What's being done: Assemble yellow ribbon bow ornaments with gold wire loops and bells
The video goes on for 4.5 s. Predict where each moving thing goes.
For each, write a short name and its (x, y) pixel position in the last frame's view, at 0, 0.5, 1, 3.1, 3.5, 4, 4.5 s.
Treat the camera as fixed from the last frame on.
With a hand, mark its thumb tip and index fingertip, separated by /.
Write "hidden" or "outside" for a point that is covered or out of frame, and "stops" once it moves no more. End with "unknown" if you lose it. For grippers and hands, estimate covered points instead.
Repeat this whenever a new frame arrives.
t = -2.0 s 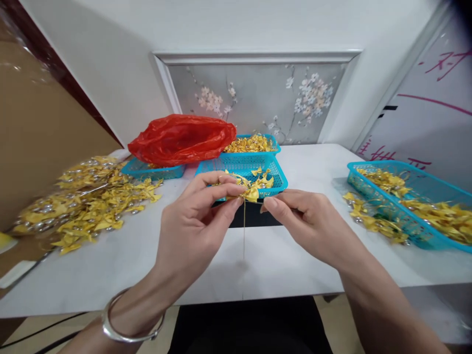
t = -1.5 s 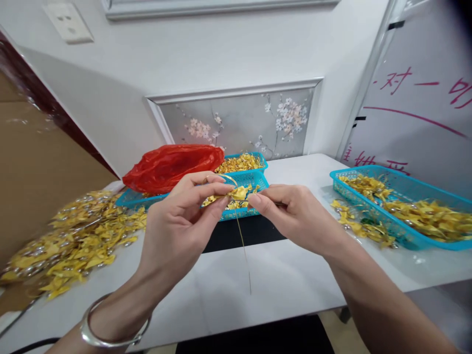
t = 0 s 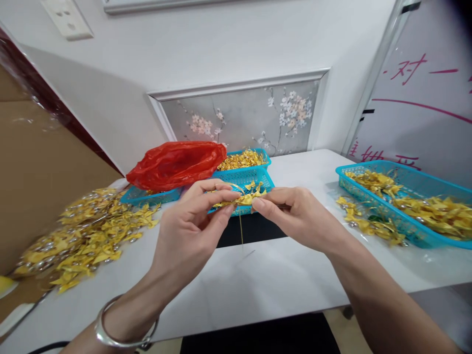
yellow ribbon bow ornament with bell: (246, 199) (238, 199) (202, 244) hidden hidden hidden hidden
metal thread snips: hidden (272, 215) (275, 253) (283, 262) stops
thin yellow thread: (242, 234) (252, 247) (252, 247) (252, 255) (254, 260) (233, 279) hidden
left hand: (232, 207)/(246, 198) (228, 205)/(237, 196) (199, 250)/(195, 239) unknown
right hand: (254, 200)/(281, 220) (260, 213)/(274, 233) (270, 247)/(262, 237) (256, 270)/(251, 282) (261, 262)/(254, 273) (234, 269)/(236, 284) (233, 266)/(241, 277)

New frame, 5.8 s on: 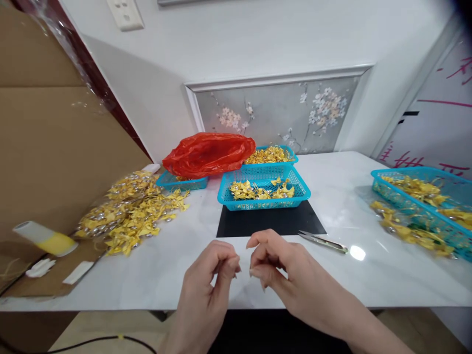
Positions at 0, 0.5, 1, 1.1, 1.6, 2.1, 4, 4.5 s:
yellow ribbon bow ornament with bell: hidden hidden hidden hidden hidden hidden (282, 163) (288, 192)
thin yellow thread: (247, 272) (245, 264) (244, 268) (250, 261) (251, 264) (311, 264) (430, 236) (379, 255)
left hand: (231, 256)/(236, 275) (213, 251)/(217, 269) (221, 259)/(227, 267) (227, 262)/(234, 263) (220, 266)/(225, 273) (220, 273)/(203, 286) (286, 162)/(283, 158) (291, 193)/(285, 190)
right hand: (259, 265)/(248, 257) (277, 252)/(268, 264) (277, 268)/(269, 286) (287, 266)/(274, 280) (298, 266)/(281, 280) (327, 256)/(326, 272) (446, 243)/(417, 229) (367, 232)/(344, 233)

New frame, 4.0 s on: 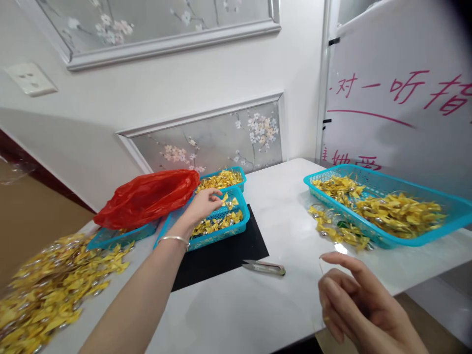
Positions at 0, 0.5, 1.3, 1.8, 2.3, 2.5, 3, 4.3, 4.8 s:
yellow ribbon bow ornament with bell: (225, 200) (198, 250) (178, 331) (176, 334) (181, 347) outside (174, 346) outside outside
thin yellow thread: (322, 270) (277, 312) outside outside outside outside outside outside outside
left hand: (227, 198)/(226, 194) (197, 253)/(199, 247) (172, 346)/(178, 339) outside/(180, 326) (180, 332)/(189, 344) (180, 339)/outside (168, 333)/(179, 346) outside outside/(165, 348)
right hand: (328, 280)/(316, 261) (260, 288)/(252, 286) (184, 340)/outside (199, 337)/outside (189, 338)/(185, 342) (186, 335)/outside (172, 345)/outside outside outside

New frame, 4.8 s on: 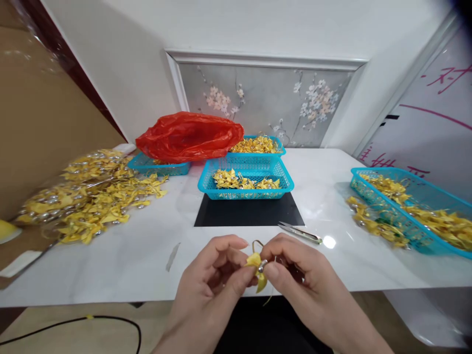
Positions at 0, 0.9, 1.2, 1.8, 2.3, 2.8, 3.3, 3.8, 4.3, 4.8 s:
yellow ribbon bow ornament with bell: (258, 269) (254, 267) (252, 271) (254, 269) (251, 269) (252, 266) (252, 266) (256, 271) (247, 257) (208, 251)
thin yellow thread: (268, 298) (278, 292) (270, 293) (273, 292) (272, 294) (272, 296) (277, 291) (276, 291) (271, 289) hidden
left hand: (253, 261)/(247, 248) (241, 267)/(246, 267) (252, 278)/(251, 266) (264, 291)/(255, 258) (256, 280)/(258, 264) (249, 280)/(267, 275) (260, 276)/(246, 240) (257, 281)/(261, 278) (240, 265)/(237, 251) (227, 253)/(212, 246)
right hand: (261, 260)/(260, 278) (281, 267)/(272, 261) (262, 262)/(266, 277) (264, 254)/(273, 277) (262, 257)/(270, 279) (263, 255)/(271, 277) (263, 251)/(272, 271) (264, 249)/(271, 273) (272, 256)/(264, 266) (261, 257)/(240, 259)

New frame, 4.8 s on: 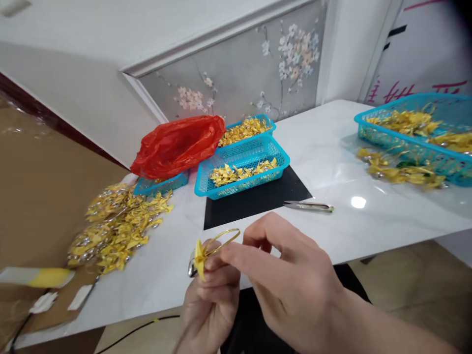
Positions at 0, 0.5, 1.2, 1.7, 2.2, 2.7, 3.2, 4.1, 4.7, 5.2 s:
yellow ribbon bow ornament with bell: (198, 261) (201, 262) (245, 276) (249, 280) (237, 254) (228, 245) (231, 249) (236, 258) stops
thin yellow thread: hidden hidden hidden hidden (244, 287) (241, 267) (252, 261) (268, 252) stops
left hand: (217, 258)/(205, 253) (206, 242)/(212, 258) (231, 280)/(237, 269) (251, 291)/(252, 281) (246, 256)/(251, 250) (232, 249)/(234, 242) (231, 258)/(232, 244) (227, 265)/(230, 258) stops
right hand: (240, 259)/(223, 264) (247, 260)/(236, 284) (270, 259)/(254, 281) (269, 258)/(256, 277) (253, 267)/(232, 273) (293, 263)/(286, 295) unknown

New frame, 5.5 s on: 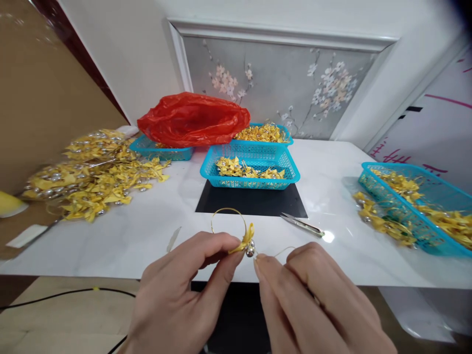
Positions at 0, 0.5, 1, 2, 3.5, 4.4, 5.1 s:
yellow ribbon bow ornament with bell: (247, 242) (248, 238) (252, 238) (259, 262) (260, 263) stops
thin yellow thread: (285, 250) (285, 250) (270, 239) (247, 222) (281, 241) (288, 246) (253, 225)
left hand: (231, 253)/(238, 247) (234, 253)/(247, 257) (236, 254)/(253, 258) (248, 260)/(245, 274) (260, 264)/(255, 277) (258, 268)/(258, 279) (249, 254)/(260, 263)
right hand: (269, 257)/(266, 272) (267, 253)/(259, 264) (269, 254)/(258, 257) (261, 252)/(256, 244) (296, 221)/(295, 220) (318, 220)/(325, 215) (270, 262)/(269, 287)

